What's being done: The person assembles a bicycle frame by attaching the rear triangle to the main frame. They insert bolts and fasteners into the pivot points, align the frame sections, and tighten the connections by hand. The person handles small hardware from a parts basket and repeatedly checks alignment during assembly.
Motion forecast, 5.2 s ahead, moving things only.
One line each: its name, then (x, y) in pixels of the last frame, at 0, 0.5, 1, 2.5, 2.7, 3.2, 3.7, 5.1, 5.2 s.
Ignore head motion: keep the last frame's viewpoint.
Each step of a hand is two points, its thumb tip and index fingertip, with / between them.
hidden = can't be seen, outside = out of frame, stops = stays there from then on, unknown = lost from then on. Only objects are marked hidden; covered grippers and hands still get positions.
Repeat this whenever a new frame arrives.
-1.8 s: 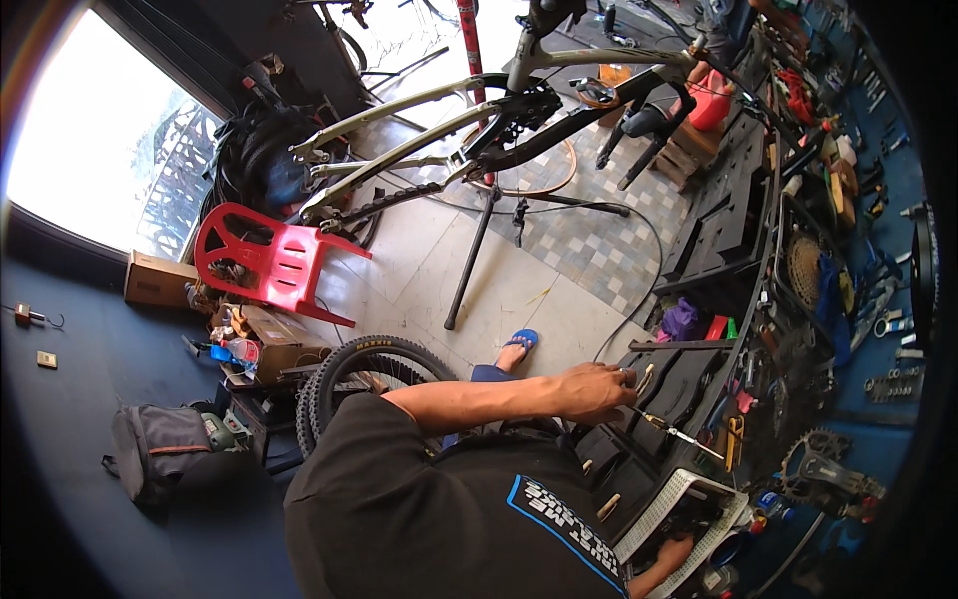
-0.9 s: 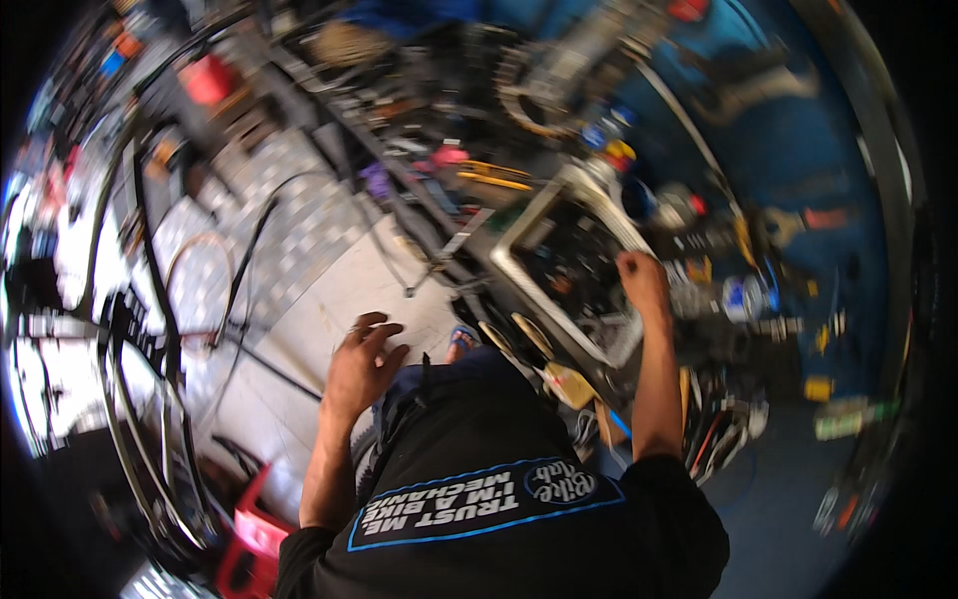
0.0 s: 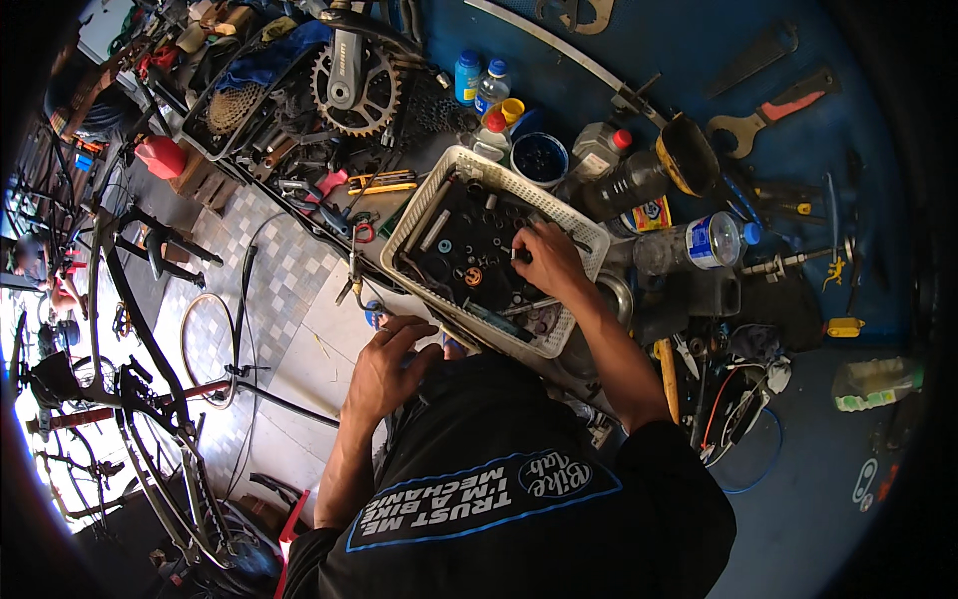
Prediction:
small pivot bolt with blue threads: hidden (487, 275) (471, 272) (446, 246) (447, 252) (443, 253) (454, 261) (444, 260) (434, 256)
left hand: (433, 348)/(434, 328) (480, 293)/(481, 265) (469, 289)/(469, 262) (449, 269)/(447, 237) (447, 272)/(445, 242) (448, 275)/(445, 243) (448, 280)/(448, 249) (438, 279)/(440, 247) (434, 278)/(433, 245)
right hand: (517, 263)/(521, 247) (492, 294)/(489, 270) (480, 284)/(478, 270) (485, 256)/(458, 250) (484, 253)/(462, 251) (480, 259)/(457, 256) (497, 264)/(454, 246) (494, 238)/(440, 249) (497, 250)/(449, 247)

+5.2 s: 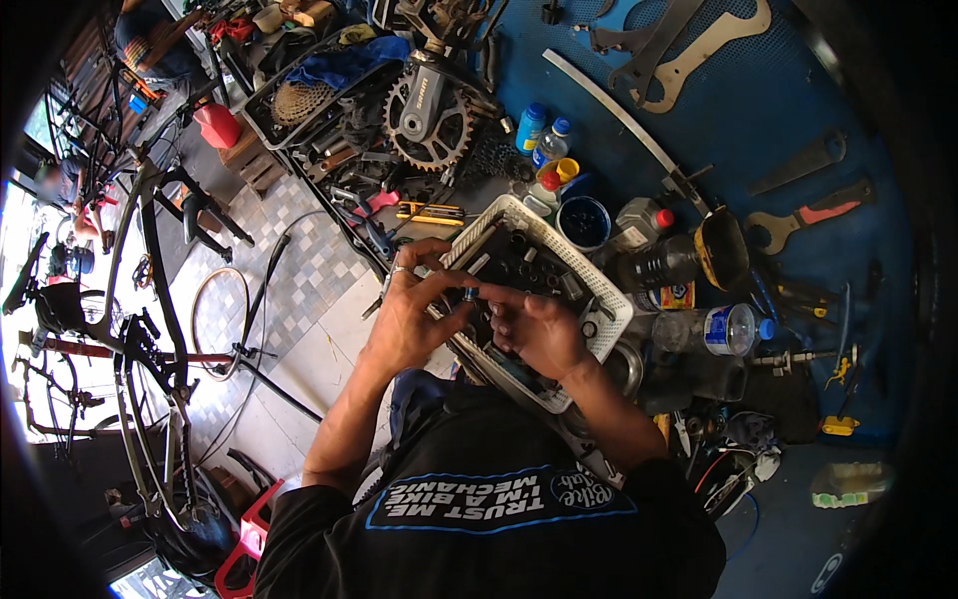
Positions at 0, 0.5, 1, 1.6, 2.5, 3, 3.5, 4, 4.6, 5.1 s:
small pivot bolt with blue threads: (469, 294) (468, 296) (462, 307) (449, 326) (403, 358) (313, 357) (207, 362) (172, 331) (157, 354) (154, 375)
left hand: (464, 313)/(470, 283) (457, 311)/(462, 285) (454, 323)/(456, 297) (439, 339)/(445, 314) (404, 372)/(400, 351) (320, 369)/(308, 353) (213, 368)/(203, 357) (176, 336)/(160, 329) (162, 359)/(148, 355) (155, 400)/(133, 386)
right hand: (529, 300)/(485, 288) (500, 339)/(478, 290) (512, 342)/(479, 314) (509, 338)/(459, 329) (431, 339)/(438, 328) (337, 105)/(352, 102) (356, 101)/(371, 86) (177, 329)/(182, 332) (159, 353)/(161, 352) (153, 377)/(156, 371)

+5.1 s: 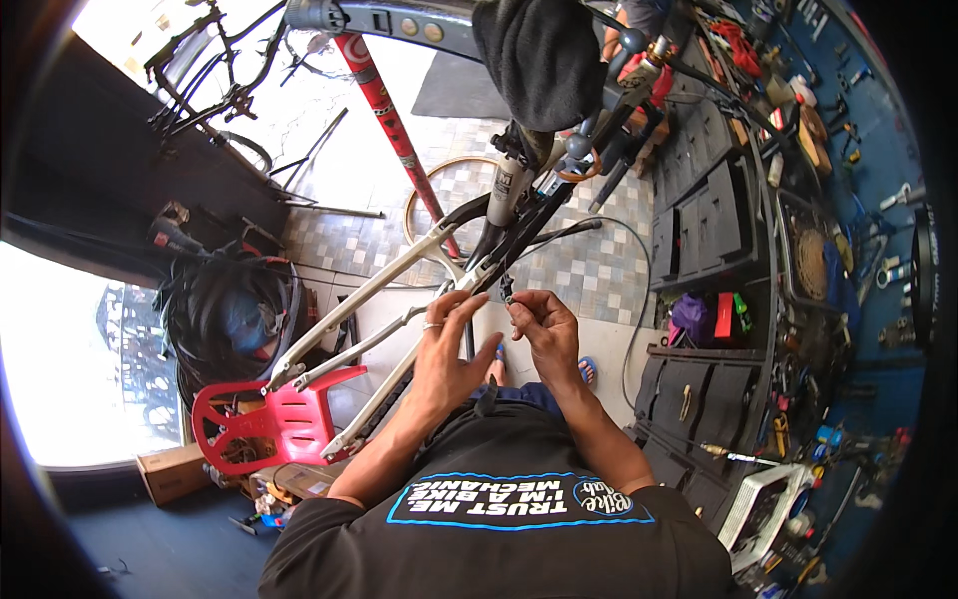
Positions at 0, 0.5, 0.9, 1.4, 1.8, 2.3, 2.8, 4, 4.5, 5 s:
small pivot bolt with blue threads: (509, 301) (506, 281) (509, 275) (489, 241) hidden hidden hidden (518, 249) hidden hidden
silver bicycle rear triangle: (371, 341) (376, 329) (378, 331) (374, 329) (387, 325) (389, 330) (399, 331) (376, 325) (392, 346) (395, 347)
left hand: (495, 340)/(485, 295) (453, 312)/(452, 313) (456, 306)/(467, 311) (465, 300)/(487, 298) (504, 286)/(523, 288) (501, 284)/(515, 300) (503, 292)/(510, 300) (507, 278)/(506, 301) (507, 291)/(512, 300) (510, 297)/(509, 299)
right hand: (512, 307)/(515, 297) (506, 290)/(510, 280) (510, 282)/(511, 273) (493, 246)/(497, 235) (494, 253)/(497, 244) (502, 262)/(497, 249) (513, 275)/(501, 258) (522, 259)/(508, 238) (502, 264)/(497, 251) (503, 268)/(494, 258)

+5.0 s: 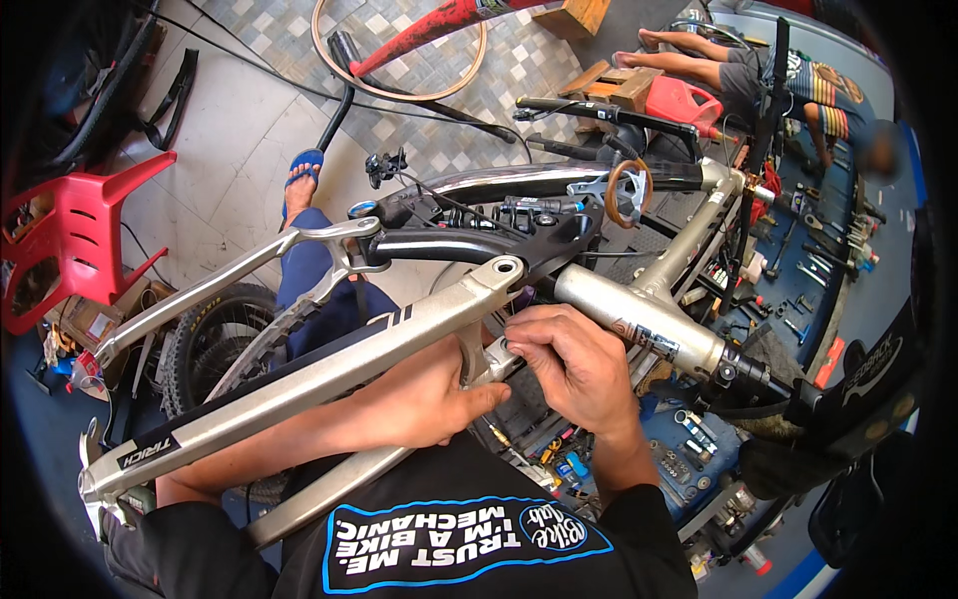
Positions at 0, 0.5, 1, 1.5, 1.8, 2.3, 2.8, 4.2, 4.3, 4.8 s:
silver bicycle rear triangle: (296, 386) (280, 368) (267, 350) (259, 346) (252, 341) (261, 325) (263, 337) (303, 375) (303, 381) (322, 396)
left hand: (504, 392)/(482, 357) (513, 389)/(487, 353) (503, 386)/(478, 338) (497, 374)/(476, 339) (499, 366)/(462, 368) (484, 370)/(455, 355) (498, 375)/(470, 360) (495, 400)/(455, 387) (495, 400)/(458, 381) (508, 397)/(483, 366)
right hand: (515, 345)/(519, 333) (521, 350)/(511, 328) (517, 347)/(503, 317) (504, 334)/(496, 315) (507, 332)/(491, 309) (496, 336)/(484, 314) (511, 337)/(491, 314) (511, 346)/(505, 330) (519, 337)/(514, 318) (522, 344)/(531, 326)

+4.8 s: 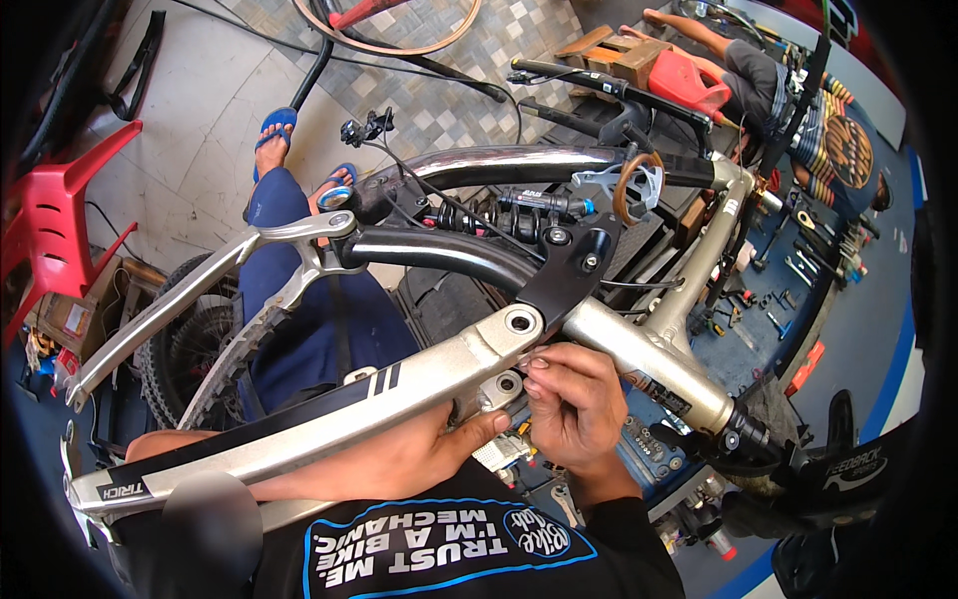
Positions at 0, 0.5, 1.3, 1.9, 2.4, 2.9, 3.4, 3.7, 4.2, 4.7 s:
small pivot bolt with blue threads: hidden (526, 375) (531, 373) (518, 364) (536, 368) (542, 365) (540, 366) (540, 375) stops
silver bicycle rear triangle: (302, 428) (308, 430) (307, 418) (283, 385) (293, 404) (312, 413) (312, 427) (316, 436) (318, 434) (333, 456)
left hand: (502, 428)/(474, 387) (506, 423)/(485, 374) (503, 421)/(493, 355) (506, 400)/(469, 394) (513, 417)/(474, 387) (506, 421)/(489, 383) (499, 412)/(479, 385) (503, 410)/(482, 382) (506, 415)/(483, 390) (502, 416)/(478, 392)
right hand: (519, 373)/(532, 360) (518, 380)/(540, 372) (524, 382)/(547, 371) (514, 366)/(535, 361) (536, 375)/(551, 370) stops

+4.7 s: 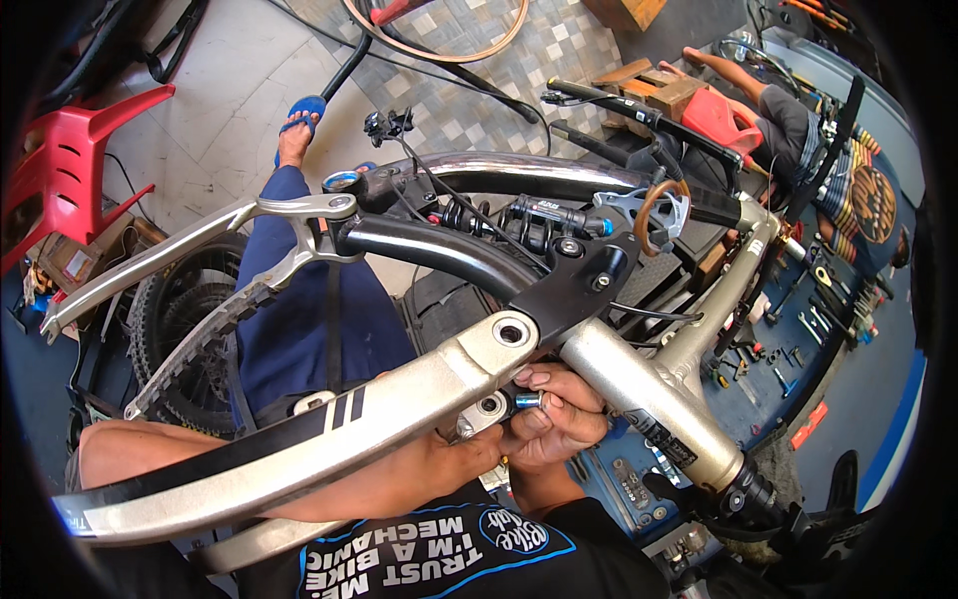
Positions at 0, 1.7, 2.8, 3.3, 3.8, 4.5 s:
silver bicycle rear triangle: (287, 449) (265, 427) (257, 396) (259, 396) (260, 404) (261, 372)
left hand: (480, 440)/(458, 410) (485, 438)/(455, 385) (485, 441)/(455, 410) (486, 430)/(451, 405) (493, 445)/(480, 398) (487, 430)/(456, 398)
right hand: (513, 408)/(546, 400) (835, 374)/(825, 321) (780, 288)/(727, 228) (776, 292)/(721, 226) (788, 307)/(730, 232) (784, 301)/(730, 224)

